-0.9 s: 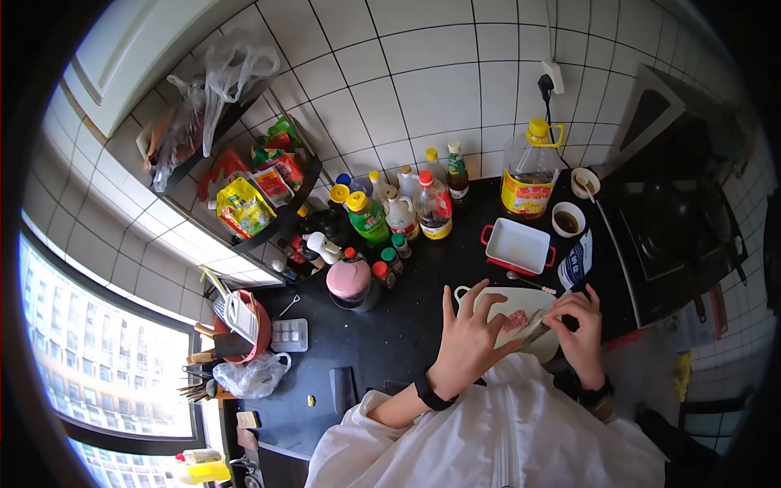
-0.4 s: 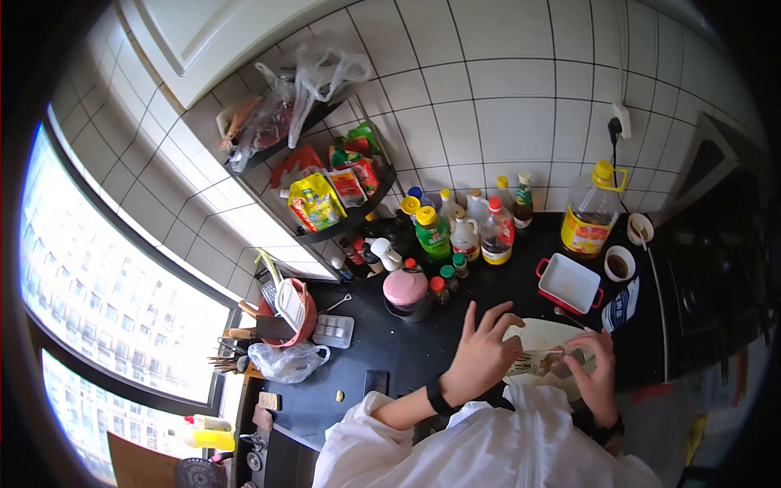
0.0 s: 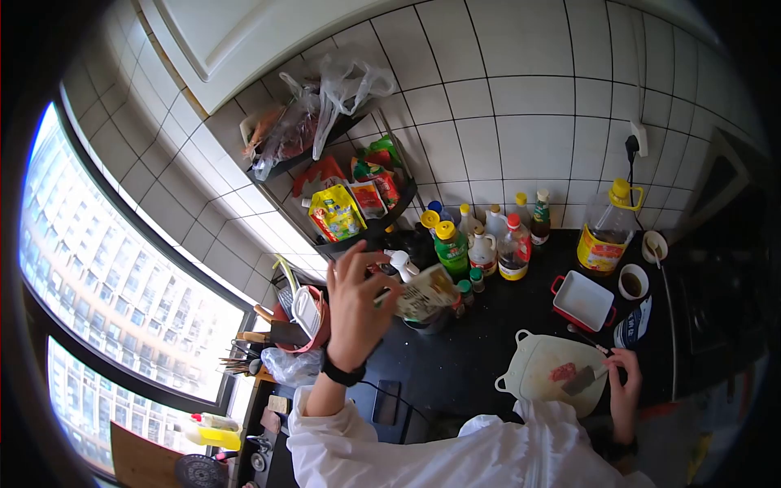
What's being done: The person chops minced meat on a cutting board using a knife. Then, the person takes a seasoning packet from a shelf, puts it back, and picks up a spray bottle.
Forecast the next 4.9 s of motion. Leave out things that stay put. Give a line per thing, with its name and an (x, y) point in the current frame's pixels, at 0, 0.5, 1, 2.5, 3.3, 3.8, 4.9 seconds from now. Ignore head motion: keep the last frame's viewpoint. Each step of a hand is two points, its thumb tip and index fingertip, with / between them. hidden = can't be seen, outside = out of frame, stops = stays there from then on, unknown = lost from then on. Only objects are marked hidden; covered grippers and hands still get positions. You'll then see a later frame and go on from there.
white and green seasoning packet: (427, 293) (347, 227) (356, 210) stops
clear spray bottle with white trigger: (403, 265) (403, 265) (403, 265) (403, 265) (377, 265) (356, 289) (363, 299)
left hand: (393, 293)/(392, 290) (324, 222)/(321, 219) (337, 199)/(333, 199) (386, 296)/(381, 289) (368, 265)/(364, 262) (352, 287)/(345, 283) (363, 299)/(352, 295)
right hand: (612, 365)/(613, 355) (605, 365)/(605, 356) (600, 364)/(598, 357) (596, 386)/(592, 384) (592, 383)/(588, 381) (584, 379)/(579, 377) (577, 392)/(573, 392)

